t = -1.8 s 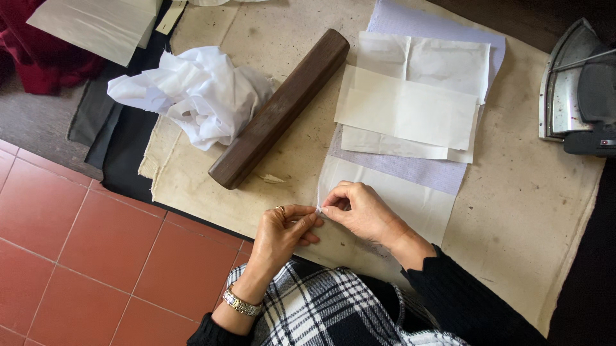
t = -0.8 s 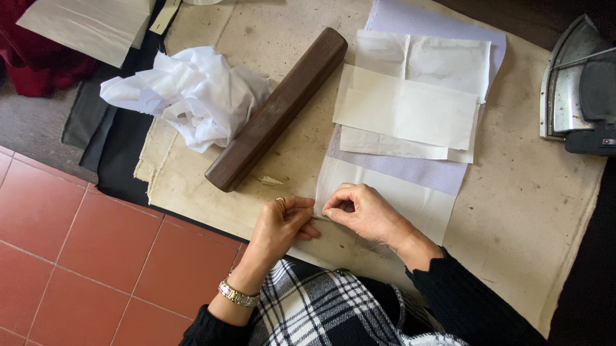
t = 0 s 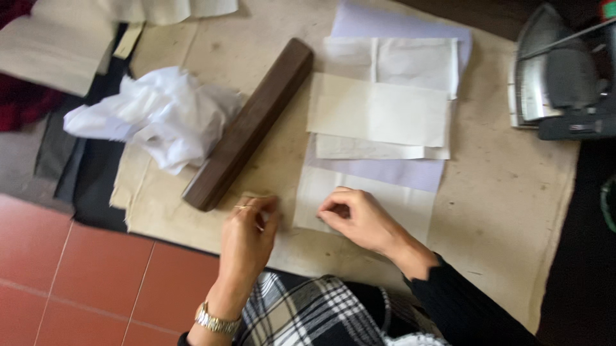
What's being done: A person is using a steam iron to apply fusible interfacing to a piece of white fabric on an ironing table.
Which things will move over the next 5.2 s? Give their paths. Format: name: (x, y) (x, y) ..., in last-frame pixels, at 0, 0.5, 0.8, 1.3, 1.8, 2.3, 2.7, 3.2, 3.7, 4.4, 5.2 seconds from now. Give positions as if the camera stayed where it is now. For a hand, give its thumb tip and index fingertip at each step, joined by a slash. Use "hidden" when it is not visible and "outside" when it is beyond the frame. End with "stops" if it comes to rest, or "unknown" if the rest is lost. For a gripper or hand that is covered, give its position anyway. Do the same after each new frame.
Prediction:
glossy white backing paper: (377, 202) (377, 202) (377, 202) (377, 202) (377, 202) (377, 202) (377, 202) (363, 193) (362, 190) (358, 214) (181, 144)
left hand: (278, 214)/(276, 200) (364, 228)/(363, 178) (348, 219)/(343, 170) (407, 225)/(412, 211) (400, 219)/(403, 211) (397, 216)/(399, 207) (395, 204)/(403, 181) (391, 203)/(399, 189) (412, 208)/(399, 206) (343, 215)/(346, 208) (84, 121)/(52, 57)
right hand: (323, 216)/(317, 213) (438, 207)/(436, 194) (434, 203)/(434, 194) (429, 201)/(432, 193) (423, 198)/(417, 187) (420, 199)/(412, 185) (419, 197)/(411, 185) (434, 192)/(426, 185) (417, 206)/(421, 203) (412, 231)/(412, 211) (407, 234)/(408, 213)

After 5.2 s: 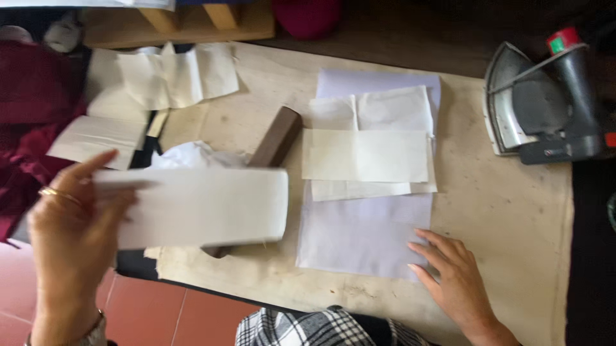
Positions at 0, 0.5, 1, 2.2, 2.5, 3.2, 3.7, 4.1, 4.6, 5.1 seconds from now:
glossy white backing paper: (197, 207) (5, 91) hidden (86, 231) (99, 230) (157, 228) stops
smooth white interfacing sheet: (365, 156) (365, 156) (365, 156) (365, 156) (365, 156) (365, 156) (365, 156) (365, 156) (364, 156) (408, 133)
left hand: (132, 195)/(113, 154) outside unknown
right hand: (412, 268)/(410, 247) (414, 266)/(411, 247) (415, 267)/(412, 247) (414, 269)/(412, 249) (412, 263)/(409, 247) (373, 262)/(387, 222) (382, 265)/(397, 223) (451, 200)/(447, 190) (435, 174)/(431, 177) (458, 163)/(463, 160)

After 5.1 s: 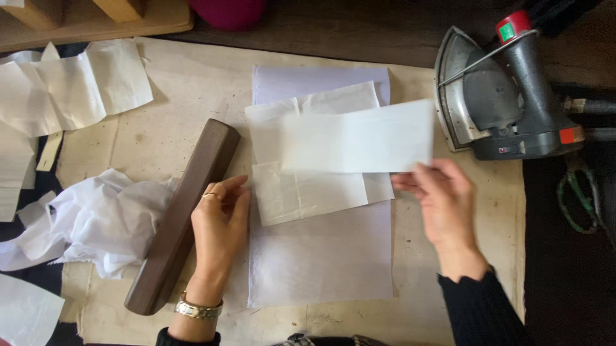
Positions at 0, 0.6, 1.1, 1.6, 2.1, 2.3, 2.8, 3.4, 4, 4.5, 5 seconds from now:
smooth white interfacing sheet: (358, 140) (387, 168) (389, 158) (366, 212) (340, 236) (340, 236) (327, 223) (336, 224) (336, 228) (339, 228) (331, 226)
white paper with center crease: (310, 106) (319, 109) (328, 92) stops
creased white paper with folded end: (320, 190) (321, 174) (323, 154) stops
left hand: (249, 199)/(246, 180) (314, 203)/(311, 185) (332, 151)/(316, 140) (283, 214)/(280, 217) (256, 241)/(258, 244) (260, 244)/(259, 245) (365, 261)/(358, 240) (357, 257)/(362, 251) (351, 244)/(363, 249) (339, 232)/(346, 252) (360, 249)/(361, 256)
right hand: (414, 169)/(418, 165) (457, 233)/(447, 228) (428, 202)/(445, 199) (430, 229)/(421, 222) (418, 240)/(443, 265) (414, 243)/(430, 261) (389, 248)/(379, 256) (380, 256)/(364, 239) (378, 261)/(366, 249) (379, 266)/(371, 257) (375, 268)/(373, 259)

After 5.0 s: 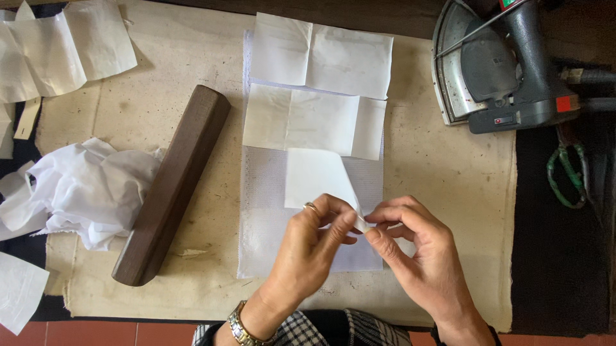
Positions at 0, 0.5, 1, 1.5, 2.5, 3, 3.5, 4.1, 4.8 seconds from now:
smooth white interfacing sheet: (325, 185) (327, 183) (324, 189) (336, 278) (230, 288) (301, 226) (304, 202) (323, 174) (320, 178)
left hand: (354, 215)/(355, 222) (350, 213)/(355, 231) (349, 236)/(349, 187) (292, 270)/(315, 264) (253, 300)/(253, 302) (252, 202)/(251, 212) (264, 181)/(259, 187) (261, 186)/(256, 185) (257, 193)/(253, 190)
right hand: (369, 233)/(367, 225) (383, 222)/(375, 225) (399, 247)/(394, 241) (420, 279)/(431, 200) (416, 199)/(410, 187) (380, 209)/(369, 212) (390, 148)/(382, 145) (384, 186)/(390, 195) (382, 188)/(388, 193)

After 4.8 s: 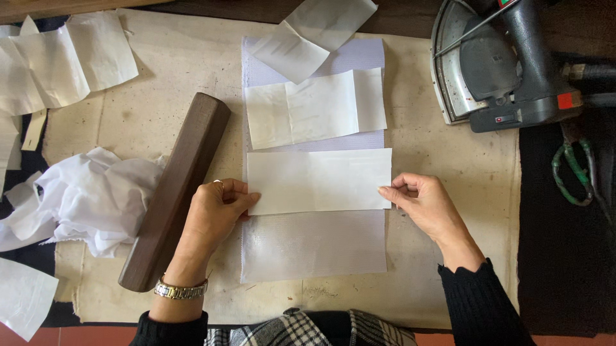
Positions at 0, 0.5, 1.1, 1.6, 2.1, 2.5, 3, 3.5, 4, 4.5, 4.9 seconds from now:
smooth white interfacing sheet: (320, 182) (318, 173) (317, 171) (353, 214) (351, 150) (322, 174) (320, 179) (321, 180) (319, 180) (315, 179) (315, 178)
left hand: (258, 198)/(253, 195) (251, 192)/(248, 189) (249, 189)/(246, 188) (308, 180)/(307, 183) (285, 216)/(283, 210) (255, 195)/(251, 179) (252, 195)/(245, 197) (254, 200)/(247, 200) stops
right hand: (382, 191)/(388, 195) (388, 184)/(394, 191) (385, 199)/(386, 193) (345, 193)/(351, 154) (413, 115)/(417, 101) (390, 179)/(394, 181) (385, 186)/(391, 191) (382, 187)/(389, 191) (382, 188)/(390, 190) (381, 185)/(388, 189) (381, 180)/(387, 185)

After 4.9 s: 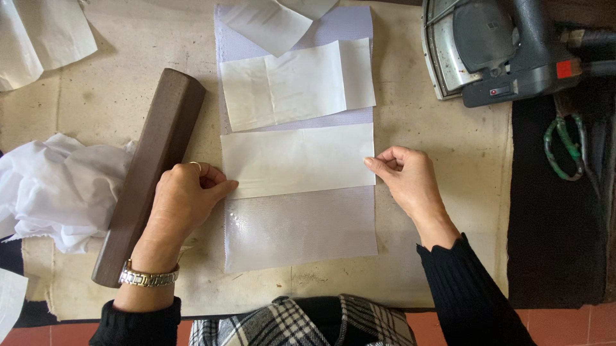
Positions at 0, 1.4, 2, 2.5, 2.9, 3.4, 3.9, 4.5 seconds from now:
right hand: (368, 161)/(375, 166) (365, 176)/(377, 183) (365, 177)/(378, 184) (370, 179)/(375, 180) stops

